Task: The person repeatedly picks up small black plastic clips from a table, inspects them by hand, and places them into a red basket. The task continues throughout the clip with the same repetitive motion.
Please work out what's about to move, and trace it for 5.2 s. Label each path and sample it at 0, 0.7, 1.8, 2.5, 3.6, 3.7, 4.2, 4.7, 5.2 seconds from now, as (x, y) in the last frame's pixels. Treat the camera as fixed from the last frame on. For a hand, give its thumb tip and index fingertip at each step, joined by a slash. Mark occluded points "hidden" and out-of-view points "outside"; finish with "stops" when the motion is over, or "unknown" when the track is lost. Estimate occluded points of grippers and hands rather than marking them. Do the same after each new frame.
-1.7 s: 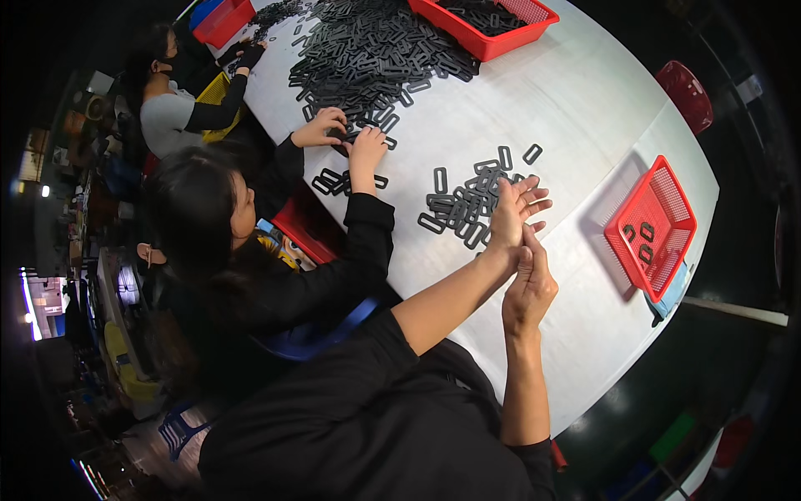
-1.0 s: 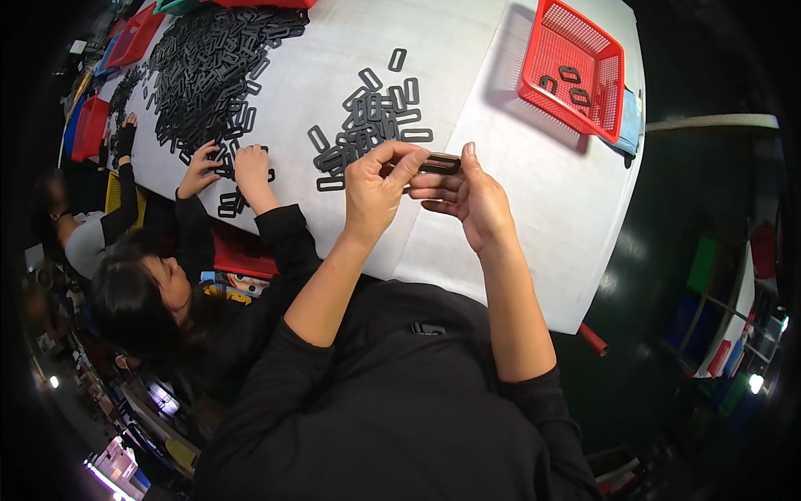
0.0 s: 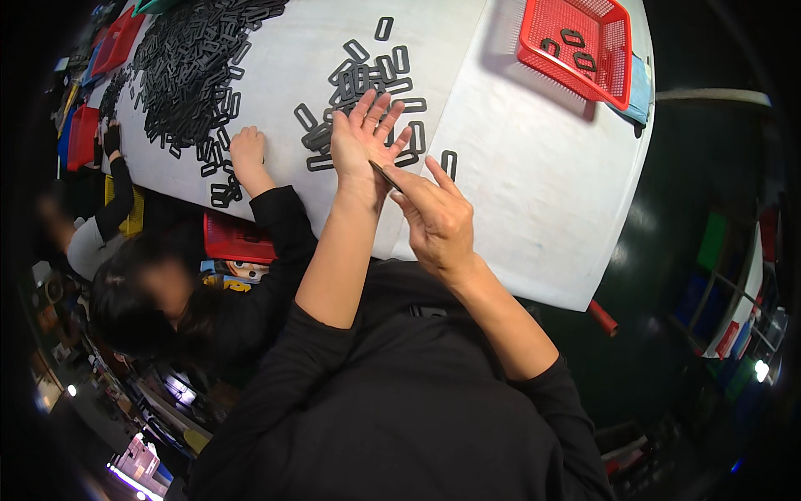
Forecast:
black plastic clip: (387, 177) (517, 194) hidden hidden (467, 213) (465, 211) (419, 134) hidden hidden
black plastic clip: (449, 165) (483, 172) (387, 180) (382, 197) (423, 173) (421, 174) (409, 122) hidden hidden
black plastic clip: (384, 29) (384, 29) (384, 29) (384, 29) (384, 29) (384, 29) (384, 29) (384, 29) (429, 39)
left hand: (336, 107)/(372, 94) (471, 174)/(464, 172) (358, 93)/(411, 84) (329, 89)/(373, 72) (409, 130)/(424, 156) (419, 141)/(428, 159) (409, 116)/(421, 113) outside (432, 45)/(428, 50)
right hand: (400, 191)/(389, 167) (519, 159)/(504, 158) (412, 197)/(405, 170) (427, 206)/(419, 177) (463, 159)/(437, 176) (467, 155)/(438, 167) (436, 151)/(438, 132) (472, 164)/(470, 156) (472, 148)/(468, 143)

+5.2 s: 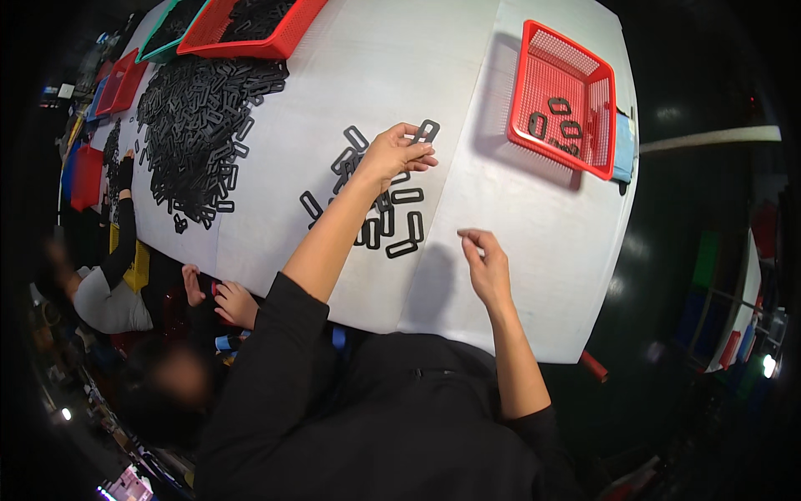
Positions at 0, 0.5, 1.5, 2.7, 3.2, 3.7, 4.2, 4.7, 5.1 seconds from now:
black plastic clip: (425, 134) (462, 253) (467, 261) (467, 281) (472, 295) (480, 303) (466, 279) (479, 259) (471, 260)
left hand: (429, 139)/(424, 140) (459, 243)/(465, 251) (462, 255)/(468, 266) (462, 262)/(465, 282) (471, 276)/(473, 295) (473, 283)/(475, 299) (458, 259)/(465, 277) (433, 239)/(453, 255) (442, 242)/(454, 250)
right hand: (467, 240)/(462, 234) (469, 220)/(454, 229) (470, 250)/(471, 245) (544, 234)/(510, 189) (549, 242)/(529, 186) (551, 225)/(531, 185) (488, 258)/(476, 259) (497, 256)/(479, 250) (503, 250)/(471, 253)

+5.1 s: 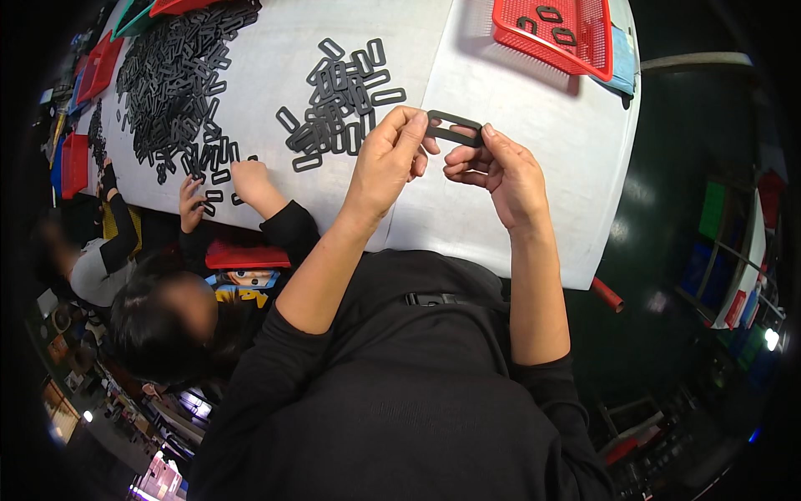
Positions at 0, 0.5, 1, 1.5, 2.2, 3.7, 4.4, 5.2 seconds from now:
black plastic clip: (377, 53) (377, 53) (381, 46) (456, 126) hidden (486, 182) (459, 164) (473, 179)
black plastic clip: (385, 152) (385, 152) (385, 152) (385, 152) (385, 152) (385, 152) (385, 152) (419, 163)
left hand: (420, 116)/(436, 128) outside (388, 65)/(368, 55) (448, 132)/(446, 131) (476, 152)/(475, 162) (482, 181)/(490, 184) (465, 170)/(470, 173) (426, 167)/(419, 165)
right hand: (493, 125)/(457, 134) (497, 139)/(476, 144) (461, 151)/(451, 154) (548, 74)/(528, 51) (550, 104)/(523, 49) (573, 86)/(541, 83) (479, 142)/(459, 146) (471, 147)/(460, 145)

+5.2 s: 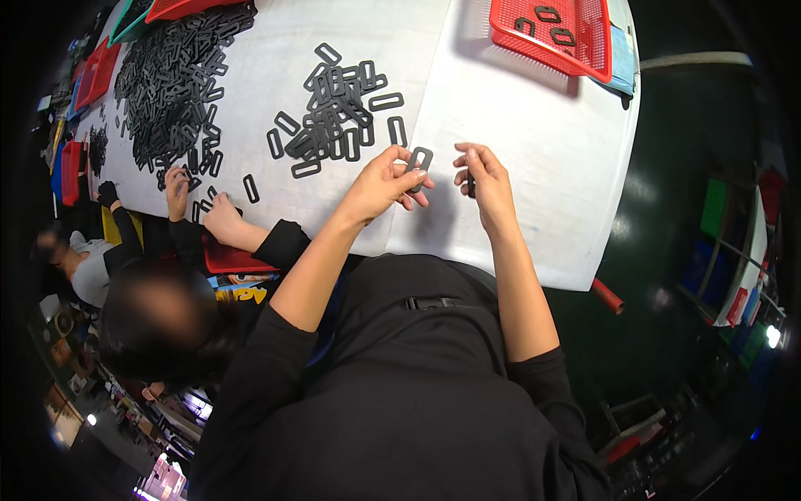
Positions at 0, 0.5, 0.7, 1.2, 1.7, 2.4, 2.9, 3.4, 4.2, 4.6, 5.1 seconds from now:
black plastic clip: (471, 184) hidden hidden hidden (508, 103) (464, 171) (340, 59) hidden hidden hidden hidden
black plastic clip: (417, 168) (466, 192) (462, 178) (489, 203) (466, 176) (461, 175) (339, 59) hidden hidden hidden hidden
left hand: (424, 172)/(418, 170) (464, 191)/(466, 191) (454, 172)/(461, 178) (488, 211)/(490, 206) (460, 167)/(466, 181) (444, 162)/(441, 167) (325, 51)/(345, 50) (367, 73)/(360, 74) (274, 65)/(267, 60) (252, 48)/(250, 41) outside
right hand: (470, 152)/(458, 149) (482, 88)/(479, 88) (495, 61)/(491, 45) (500, 41)/(501, 24) (516, 71)/(504, 67) (476, 136)/(454, 156) (428, 140)/(427, 130) (444, 167)/(441, 165) (432, 155)/(429, 151) (436, 152)/(434, 150) (408, 152)/(430, 145)

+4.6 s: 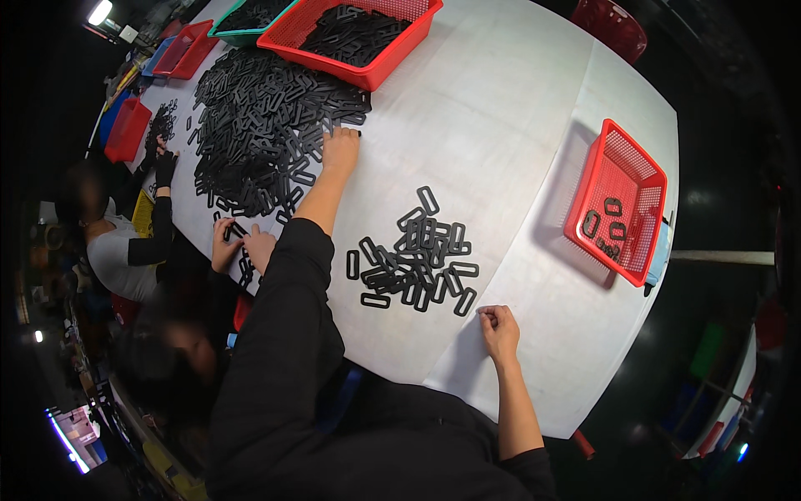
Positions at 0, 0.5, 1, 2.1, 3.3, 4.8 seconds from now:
black plastic clip: (464, 302) (464, 302) (470, 297) (511, 373) (501, 382) (478, 329)
left hand: (350, 142)/(350, 132) (354, 58)/(354, 55) (475, 303)/(463, 287) (494, 360)/(500, 345) (492, 374)/(501, 339) (471, 333)/(476, 314)
right hand: (484, 316)/(483, 313) (464, 312)/(482, 309) (468, 312)/(478, 306) (533, 354)/(517, 348) (516, 383)/(514, 377) (529, 345)/(521, 343)

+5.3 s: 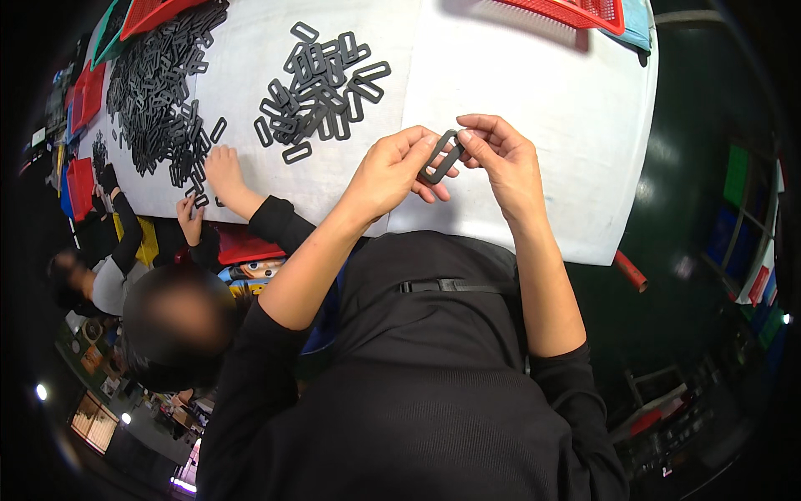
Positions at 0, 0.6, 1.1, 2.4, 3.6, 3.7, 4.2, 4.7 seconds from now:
black plastic clip: (442, 157) (440, 157) (453, 139) (473, 177) (451, 125) (437, 108) (442, 90) (486, 125)
left hand: (432, 135)/(449, 153) (427, 150)/(446, 147) (438, 144)/(458, 134) (463, 169)/(476, 165) (435, 127)/(442, 117) (429, 113)/(437, 107) (423, 93)/(435, 103) (373, 86)/(356, 79)
right hand: (466, 131)/(461, 122) (498, 107)/(481, 104) (485, 45)/(479, 37) unknown

